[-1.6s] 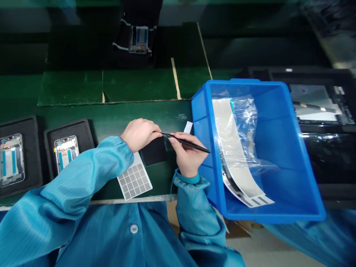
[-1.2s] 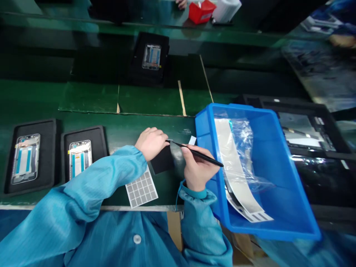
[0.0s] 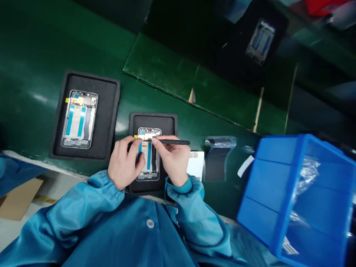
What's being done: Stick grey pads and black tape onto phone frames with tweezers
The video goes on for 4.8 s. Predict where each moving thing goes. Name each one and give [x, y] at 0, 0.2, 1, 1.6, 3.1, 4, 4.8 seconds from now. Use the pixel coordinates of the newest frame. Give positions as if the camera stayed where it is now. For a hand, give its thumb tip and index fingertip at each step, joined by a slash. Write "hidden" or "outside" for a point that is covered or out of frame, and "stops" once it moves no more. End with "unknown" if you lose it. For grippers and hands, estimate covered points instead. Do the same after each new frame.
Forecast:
black tweezers: [171, 142] [172, 141] [171, 140] [176, 143] [218, 192] [204, 189] [174, 151]
small grey pad: hidden hidden hidden hidden [190, 182] [163, 181] [146, 147]
left hand: [141, 153]/[141, 140] [141, 153]/[141, 140] [141, 153]/[143, 140] [142, 154]/[146, 140] [186, 181]/[194, 170] [164, 177]/[162, 180] [138, 152]/[140, 144]
right hand: [153, 139]/[156, 138] [153, 138]/[156, 137] [151, 138]/[155, 137] [158, 139]/[161, 137] [202, 186]/[204, 184] [179, 185]/[185, 181] [155, 146]/[159, 145]

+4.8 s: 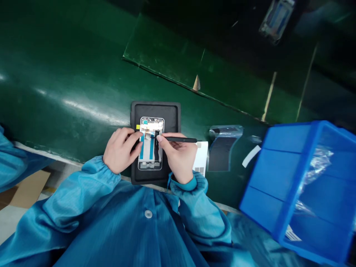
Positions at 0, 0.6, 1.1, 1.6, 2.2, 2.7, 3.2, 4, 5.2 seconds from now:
black tweezers: [177, 139] [176, 136] [175, 136] [175, 136] [186, 146] [201, 166] [218, 178] [243, 191] [268, 182]
black tray with phone frame: [155, 143] [155, 143] [155, 143] [155, 143] [155, 143] [153, 143] [63, 91] [50, 83] [50, 83]
black tray with phone frame: hidden hidden hidden hidden hidden hidden outside outside [178, 108]
left hand: [140, 142]/[142, 134] [140, 142]/[142, 132] [140, 142]/[142, 132] [143, 143]/[148, 133] [142, 149]/[147, 138] [133, 144]/[129, 131] [59, 59]/[59, 59] [249, 70]/[234, 64] [120, 90]/[122, 78]
right hand: [158, 135]/[162, 135] [156, 134]/[159, 133] [156, 134]/[159, 133] [157, 133]/[161, 133] [169, 140]/[173, 139] [183, 158]/[185, 155] [203, 172]/[202, 169] [237, 187]/[227, 181] [253, 174]/[246, 166]

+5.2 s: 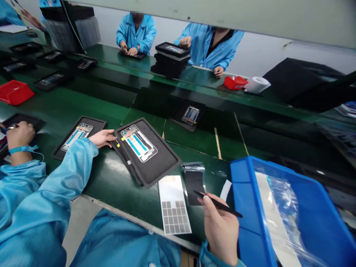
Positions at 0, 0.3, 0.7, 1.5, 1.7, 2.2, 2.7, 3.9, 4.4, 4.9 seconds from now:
black tweezers: [219, 204] [223, 208] [233, 206] [242, 202] [242, 202] [242, 204] [233, 192] [151, 156] stops
black tray with phone frame: [146, 149] [134, 179] [137, 179] stops
white-taped black tray with phone frame: [133, 168] [111, 171] hidden hidden hidden hidden hidden [121, 150] stops
left hand: [118, 140]/[120, 134] [123, 149]/[127, 144] [181, 160]/[184, 153] [215, 183]/[211, 184] [215, 184]/[210, 184] [212, 185]/[206, 181] [176, 155]/[182, 145] [131, 164]/[133, 155] [131, 164]/[133, 155] [132, 165]/[135, 158]
right hand: [205, 196]/[206, 194] [210, 200]/[211, 197] [217, 197]/[219, 195] [225, 192]/[230, 191] [225, 193]/[229, 191] [225, 192]/[228, 192] [211, 181]/[213, 180] [140, 154]/[142, 155] stops

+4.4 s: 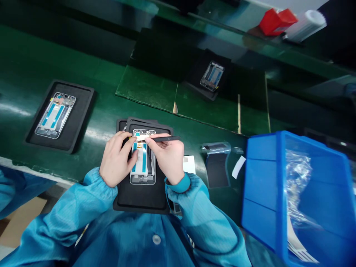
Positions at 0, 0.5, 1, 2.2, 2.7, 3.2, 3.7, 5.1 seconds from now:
black tweezers: [162, 139] [164, 138] [222, 180] [223, 200] [207, 191] [187, 177] [170, 151] [166, 146]
small grey pad: hidden hidden hidden [190, 191] [164, 185] [152, 172] [141, 150] [141, 146]
left hand: [135, 150]/[137, 138] [137, 151]/[140, 142] [169, 156]/[172, 147] [184, 174]/[185, 173] [163, 181]/[165, 185] [138, 164]/[141, 158] [130, 154]/[132, 149] [131, 153]/[133, 146]
right hand: [146, 138]/[149, 138] [147, 136]/[150, 136] [205, 174]/[209, 172] [201, 193]/[205, 191] [181, 186]/[188, 182] [164, 172]/[168, 170] [151, 148]/[154, 148] [147, 144]/[150, 144]

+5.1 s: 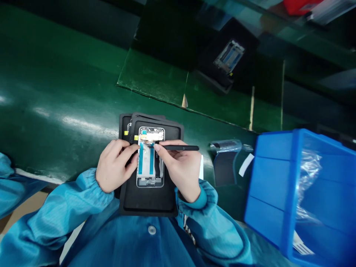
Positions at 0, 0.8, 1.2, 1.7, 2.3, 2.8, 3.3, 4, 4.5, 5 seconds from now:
black tweezers: [177, 148] [177, 148] [177, 148] [177, 148] [176, 148] [188, 159] [204, 184] [219, 195] [222, 196] [209, 197]
black tray with phone frame: [152, 165] [152, 165] [152, 165] [152, 165] [152, 165] [152, 165] [151, 166] [72, 119] [85, 121] [85, 121]
small grey pad: [147, 146] [147, 146] [147, 146] [147, 146] [147, 146] [148, 146] [146, 147] [67, 102] hidden hidden
left hand: [136, 154]/[138, 147] [136, 154]/[139, 147] [136, 153]/[139, 147] [136, 153]/[139, 147] [140, 156]/[145, 143] [140, 157]/[148, 146] [130, 154]/[127, 138] [44, 107]/[41, 105] [187, 182]/[193, 172] [179, 185]/[191, 172]
right hand: [155, 144]/[159, 144] [155, 144]/[158, 144] [155, 145]/[158, 144] [155, 144]/[158, 144] [155, 145]/[158, 144] [167, 154]/[171, 152] [186, 172]/[191, 170] [200, 187]/[207, 183] [205, 192]/[206, 189] [195, 193]/[194, 190]

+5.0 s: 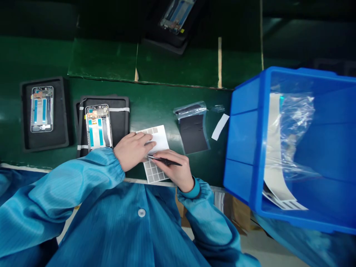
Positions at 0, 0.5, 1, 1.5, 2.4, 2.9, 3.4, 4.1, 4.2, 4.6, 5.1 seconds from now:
black tweezers: [166, 161] [165, 161] [166, 163] [130, 151] [112, 113] [113, 114] [112, 115] [119, 122] [121, 123] [155, 139] [232, 148]
small grey pad: [148, 158] [148, 158] [134, 162] [105, 154] [93, 120] [94, 121] [97, 121] [98, 122] [98, 122] [98, 122] hidden
left hand: [146, 158]/[155, 144] [146, 157]/[155, 143] [134, 160]/[135, 155] [102, 151]/[103, 154] [92, 133]/[88, 119] [93, 134]/[89, 119] [94, 134]/[96, 121] [95, 136]/[100, 123] [94, 136]/[97, 122] [92, 140]/[96, 128] [194, 121]/[198, 102]
right hand: [153, 160]/[152, 157] [153, 159]/[152, 158] [146, 164]/[150, 162] [114, 153]/[119, 149] [97, 117]/[101, 117] [98, 117]/[102, 117] [98, 117]/[103, 117] [103, 122]/[109, 120] [105, 123]/[110, 121] [136, 138]/[141, 135] [212, 140]/[218, 137]

